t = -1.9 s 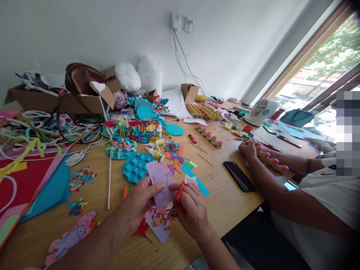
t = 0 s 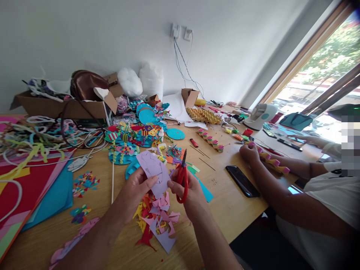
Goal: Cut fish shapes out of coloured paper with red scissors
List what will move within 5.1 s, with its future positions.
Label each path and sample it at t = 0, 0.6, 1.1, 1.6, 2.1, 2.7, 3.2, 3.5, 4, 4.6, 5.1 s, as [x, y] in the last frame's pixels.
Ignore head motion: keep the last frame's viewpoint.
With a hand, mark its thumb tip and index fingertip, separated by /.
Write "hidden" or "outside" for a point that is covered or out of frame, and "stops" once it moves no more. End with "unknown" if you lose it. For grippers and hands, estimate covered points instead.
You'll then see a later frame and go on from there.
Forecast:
red-handled scissors: [183, 176] [162, 200] [173, 174] [178, 166] [174, 158] [157, 205] [156, 202] [156, 202] [157, 202] stops
purple paper with fish drawing: [154, 172] [131, 157] [135, 162] [142, 161] [145, 181] [136, 167] [137, 168] [138, 169] [140, 169] [142, 169] [144, 172]
left hand: [162, 176]/[161, 171] [147, 163]/[143, 170] [147, 166]/[144, 170] [125, 152]/[133, 155] [151, 187]/[154, 184] [145, 166]/[144, 165] [146, 166]/[146, 161] [146, 166]/[146, 163] [147, 166]/[147, 165] [146, 169]/[148, 170] [149, 171]/[150, 171]
right hand: [166, 182]/[173, 179] [152, 196]/[156, 210] [154, 176]/[161, 173] [161, 172]/[166, 168] [163, 173]/[167, 167] [145, 197]/[152, 214] [142, 195]/[152, 214] [141, 193]/[152, 213] [145, 196]/[156, 215] [144, 195]/[157, 213] [150, 194]/[156, 216]

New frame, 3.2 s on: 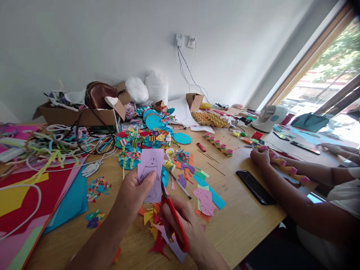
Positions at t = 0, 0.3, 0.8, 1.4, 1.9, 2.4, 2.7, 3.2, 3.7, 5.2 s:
red-handled scissors: [170, 208] [171, 209] [171, 209] [171, 209] [173, 209] [174, 209] [174, 209] [174, 210] [177, 216] [180, 224]
purple paper with fish drawing: [151, 174] [152, 175] [153, 175] [155, 175] [157, 178] [159, 179] [159, 180] [159, 183] [160, 184] [163, 188]
left hand: [159, 172]/[158, 167] [160, 172]/[159, 169] [160, 172]/[160, 171] [159, 175]/[161, 176] [162, 177]/[162, 177] [165, 180]/[164, 184] [168, 181]/[164, 183] [166, 178]/[164, 177] [167, 180]/[165, 182] [169, 183]/[165, 188]
right hand: [158, 202]/[167, 221] [157, 200]/[167, 220] [160, 202]/[171, 222] [159, 201]/[171, 221] [165, 200]/[171, 223] [164, 201]/[173, 224] [165, 203]/[173, 223] [164, 205]/[172, 225] [165, 201]/[165, 219] [168, 204]/[164, 224]

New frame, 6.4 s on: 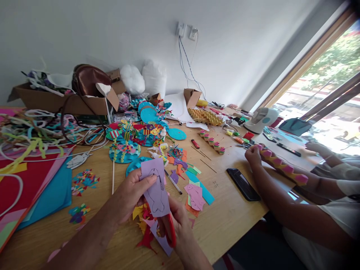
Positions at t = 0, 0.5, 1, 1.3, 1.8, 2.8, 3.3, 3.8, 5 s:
red-handled scissors: [171, 222] [172, 222] [170, 213] [168, 211] [167, 209] [168, 211] [169, 211] [169, 213] [170, 190]
purple paper with fish drawing: [156, 187] [157, 189] [155, 190] [155, 192] [155, 194] [153, 198] [153, 202] [148, 206] [152, 164]
left hand: [162, 177]/[159, 180] [163, 179]/[159, 182] [163, 179]/[158, 182] [165, 178]/[161, 180] [164, 180]/[160, 183] [166, 183]/[162, 188] [165, 187]/[164, 188] [163, 189]/[164, 193] [160, 176]/[158, 174]
right hand: [160, 201]/[156, 218] [158, 199]/[156, 217] [159, 200]/[161, 220] [159, 199]/[152, 216] [161, 199]/[163, 220] [160, 201]/[163, 221] [161, 202]/[165, 220] [160, 207]/[169, 223] [167, 180]/[161, 199]

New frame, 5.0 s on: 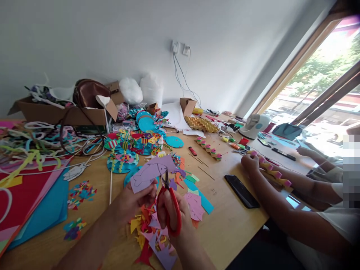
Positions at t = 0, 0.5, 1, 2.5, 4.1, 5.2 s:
red-handled scissors: [168, 200] [151, 207] [152, 208] [162, 213] [163, 223] [170, 192]
purple paper with fish drawing: [150, 174] [128, 178] [129, 181] hidden [131, 178] [140, 182]
left hand: [157, 185]/[156, 184] [144, 173]/[139, 180] [146, 176]/[142, 183] unknown
right hand: [164, 189]/[160, 210] [145, 198]/[145, 219] [146, 199]/[146, 218] [153, 206]/[159, 227] [152, 218]/[157, 244] [162, 191]/[165, 191]

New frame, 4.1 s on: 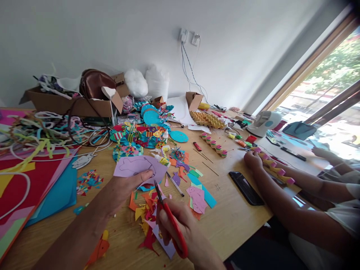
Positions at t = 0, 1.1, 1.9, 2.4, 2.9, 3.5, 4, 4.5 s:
red-handled scissors: [168, 213] [175, 184] [166, 207] [171, 208] stops
purple paper with fish drawing: [138, 168] [146, 173] [139, 170] [145, 174] [146, 174] stops
left hand: [154, 169]/[157, 170] [165, 175]/[163, 186] [154, 171]/[150, 183] [158, 178]/[154, 192] [160, 181]/[154, 192] [161, 182]/[156, 190] [159, 184]/[156, 193] [163, 182]/[164, 190]
right hand: [157, 208]/[161, 232] [167, 183]/[170, 183] [154, 202]/[164, 221] [160, 200]/[166, 221] [165, 201]/[167, 223] [165, 202]/[168, 224] [160, 206]/[169, 227] [160, 205]/[167, 226]

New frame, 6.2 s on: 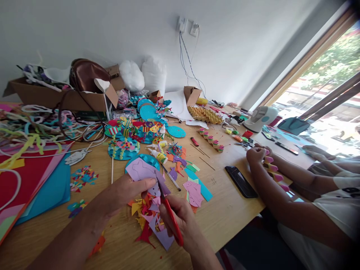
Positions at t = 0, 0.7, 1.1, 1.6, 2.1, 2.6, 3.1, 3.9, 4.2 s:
red-handled scissors: [168, 208] [167, 207] [168, 207] [170, 209] [170, 209] [170, 210] [169, 210] [171, 213] [170, 215]
purple paper with fish drawing: [144, 175] [145, 176] [146, 176] [148, 179] [149, 179] [148, 180] [150, 183] [154, 187] [150, 189]
left hand: [156, 180]/[158, 185] [158, 181]/[160, 186] [159, 177]/[159, 184] [161, 179]/[159, 187] [162, 180]/[163, 184] [160, 182]/[163, 186] [161, 186]/[162, 187] [164, 193]/[162, 196] [160, 193]/[158, 194]
right hand: [156, 202]/[167, 220] [159, 201]/[166, 220] [159, 201]/[163, 219] [162, 200]/[164, 220] [160, 199]/[164, 221] [159, 201]/[165, 223] [158, 202]/[166, 222] [165, 205]/[167, 225] [166, 208]/[165, 230]

